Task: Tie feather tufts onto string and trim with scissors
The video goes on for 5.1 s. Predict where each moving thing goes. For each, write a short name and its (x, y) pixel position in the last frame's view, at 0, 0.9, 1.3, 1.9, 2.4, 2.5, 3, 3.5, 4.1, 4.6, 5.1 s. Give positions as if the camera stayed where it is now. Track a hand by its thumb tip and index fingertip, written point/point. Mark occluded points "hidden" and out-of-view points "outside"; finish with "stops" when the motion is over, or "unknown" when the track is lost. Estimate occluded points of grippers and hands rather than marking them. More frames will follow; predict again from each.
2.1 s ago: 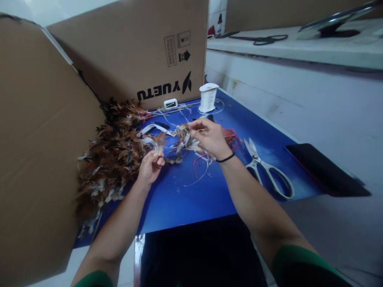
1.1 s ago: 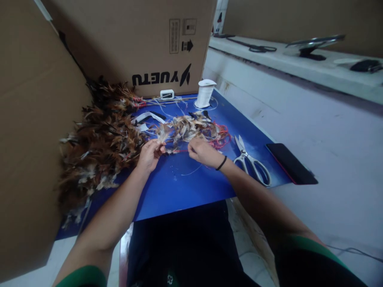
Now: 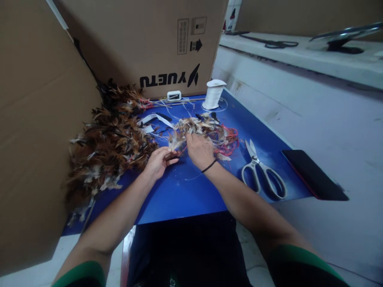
brown and white feather tuft: (175, 143) (177, 144) (177, 145) (189, 155) (182, 151) (180, 152) (181, 142) (174, 142) (174, 139) (177, 139) (180, 138)
short red string: (181, 154) (182, 154) (179, 153) (177, 154) (177, 157) (178, 158) (174, 152) (169, 148) (169, 146) stops
left hand: (172, 150)/(171, 151) (175, 150)/(172, 152) (170, 151)/(171, 153) (179, 158)/(180, 162) (176, 156)/(177, 159) (179, 159)/(179, 162) (174, 151)/(175, 153) (169, 149)/(171, 152) (169, 148)/(170, 153) (173, 150)/(175, 153) (165, 143)/(165, 142)
right hand: (190, 140)/(188, 140) (189, 141)/(186, 139) (183, 153)/(183, 155) (177, 145)/(178, 147) (185, 161)/(184, 164) (182, 158)/(182, 161) (178, 150)/(178, 147) (173, 149)/(171, 152) (172, 147)/(170, 152) (172, 144)/(183, 152) (176, 143)/(187, 149)

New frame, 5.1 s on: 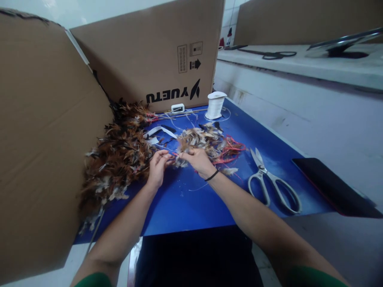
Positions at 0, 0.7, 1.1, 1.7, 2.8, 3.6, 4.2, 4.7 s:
brown and white feather tuft: (183, 149) (179, 152) (175, 154) (176, 159) (181, 172) (182, 175) (183, 176) (184, 178)
short red string: (174, 156) (174, 160) (178, 162) (177, 163) (181, 165) (180, 164) stops
left hand: (168, 154)/(168, 153) (174, 159)/(174, 159) (175, 163)/(176, 162) (175, 161)/(173, 161) (187, 172)/(181, 170) (183, 168)/(179, 167) (183, 167)/(177, 166) (181, 171)/(176, 168)
right hand: (179, 154)/(190, 160) (176, 159)/(184, 163) (177, 162)/(181, 165) (177, 165)/(180, 167) (181, 164)/(184, 166) (184, 166)/(180, 167) (183, 166)/(183, 168) (183, 167)/(181, 170)

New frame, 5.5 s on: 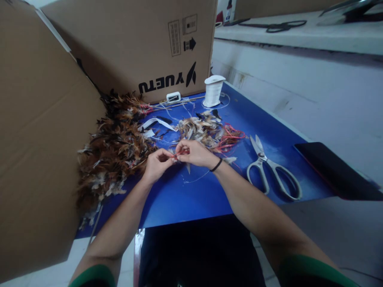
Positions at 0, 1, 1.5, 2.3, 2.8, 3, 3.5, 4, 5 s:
large silver scissors: (268, 164) (268, 164) (268, 164) (268, 164) (268, 164) (268, 164) (265, 166) (267, 168) (210, 191)
brown and white feather tuft: (184, 163) (184, 163) (184, 165) (179, 163) (176, 162) (174, 162) (175, 161) (174, 162) (170, 163)
short red string: (175, 156) (176, 154) (175, 156) (173, 151) (174, 147) (174, 145) hidden hidden hidden
left hand: (177, 160)/(173, 157) (175, 158)/(171, 156) (175, 157)/(170, 156) (171, 152)/(164, 145) (175, 156)/(174, 156) (175, 155)/(175, 153) (173, 153)/(173, 152) (173, 154)/(174, 156) (174, 161)/(178, 160)
right hand: (179, 158)/(177, 154) (175, 158)/(176, 159) (175, 157)/(177, 159) (178, 155)/(181, 158) (184, 147)/(184, 144) (211, 135)/(208, 132) (255, 176)/(260, 169) (267, 176)/(283, 169) (214, 187)/(209, 191)

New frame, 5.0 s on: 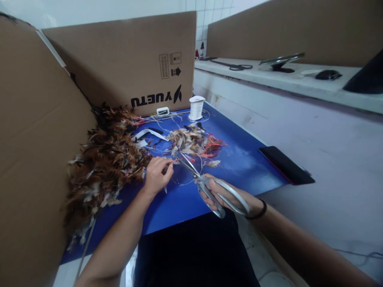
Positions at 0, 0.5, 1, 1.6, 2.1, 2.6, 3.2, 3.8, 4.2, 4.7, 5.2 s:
large silver scissors: (206, 183) (203, 180) (230, 174) (245, 179) hidden hidden (244, 171) stops
brown and white feather tuft: (168, 168) (169, 170) (170, 163) (165, 163) (149, 168) hidden hidden hidden hidden hidden hidden
bundle of red string: (212, 145) (212, 145) (212, 145) (212, 145) (212, 145) (212, 145) (212, 145) (212, 145) (212, 145) (209, 140) (214, 121)
left hand: (171, 166)/(174, 164) (174, 168)/(176, 167) (168, 159)/(168, 161) (163, 154)/(159, 156) (152, 180)/(157, 178) (121, 169)/(126, 165) (191, 178)/(193, 163) (204, 149)/(204, 143) (198, 150)/(201, 147) (197, 143)/(196, 136) (206, 109)/(204, 111)
right hand: (209, 181)/(204, 188) (198, 179)/(198, 182) (219, 178)/(222, 171) (242, 181)/(246, 175) unknown

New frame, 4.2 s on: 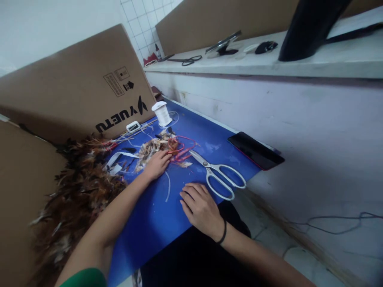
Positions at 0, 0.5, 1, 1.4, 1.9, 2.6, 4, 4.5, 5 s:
bundle of red string: (183, 150) (175, 149) (169, 132) (168, 131) (158, 142) (163, 128) (179, 137) stops
left hand: (169, 161)/(173, 156) (165, 155)/(163, 147) (158, 122)/(158, 124) (155, 113)/(152, 118) (147, 132)/(144, 135) (136, 147)/(136, 148) (154, 177)/(157, 175) (152, 180)/(149, 166) (154, 180)/(154, 172)
right hand: (184, 200)/(179, 195) (207, 180)/(206, 169) (205, 181)/(204, 171) (198, 168)/(196, 150) (165, 144)/(163, 143) (154, 105)/(158, 109) (166, 166)/(153, 164) (162, 140)/(165, 145) (192, 112)/(194, 108)

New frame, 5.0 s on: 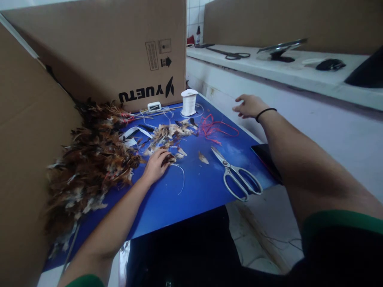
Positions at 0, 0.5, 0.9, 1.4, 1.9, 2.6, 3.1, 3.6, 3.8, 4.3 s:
large silver scissors: (233, 171) (233, 171) (228, 165) (219, 138) stops
small tan and white feather: (203, 158) (203, 158) (203, 158) (203, 158) (203, 160) (176, 150) (157, 157) (152, 155) (149, 152) (149, 156)
dark brown feather: hidden hidden hidden hidden hidden hidden hidden (166, 161) (167, 161) (171, 154)
left hand: (169, 162)/(171, 154) (175, 172)/(179, 162) (186, 193)/(191, 180) (180, 190)/(185, 184) (178, 186)/(180, 185) (169, 165)/(170, 165) (164, 163)/(168, 167) (152, 157)/(155, 158) (150, 156)/(149, 159) (152, 157)/(150, 162)
right hand: (229, 107)/(235, 104) (221, 164)/(220, 151) (220, 167)/(216, 157) (212, 138)/(209, 132) (199, 159)/(204, 158) (174, 150)/(179, 149) (165, 161)/(168, 162) (173, 162)/(174, 160) (174, 165)/(174, 167) (179, 145)/(182, 147)

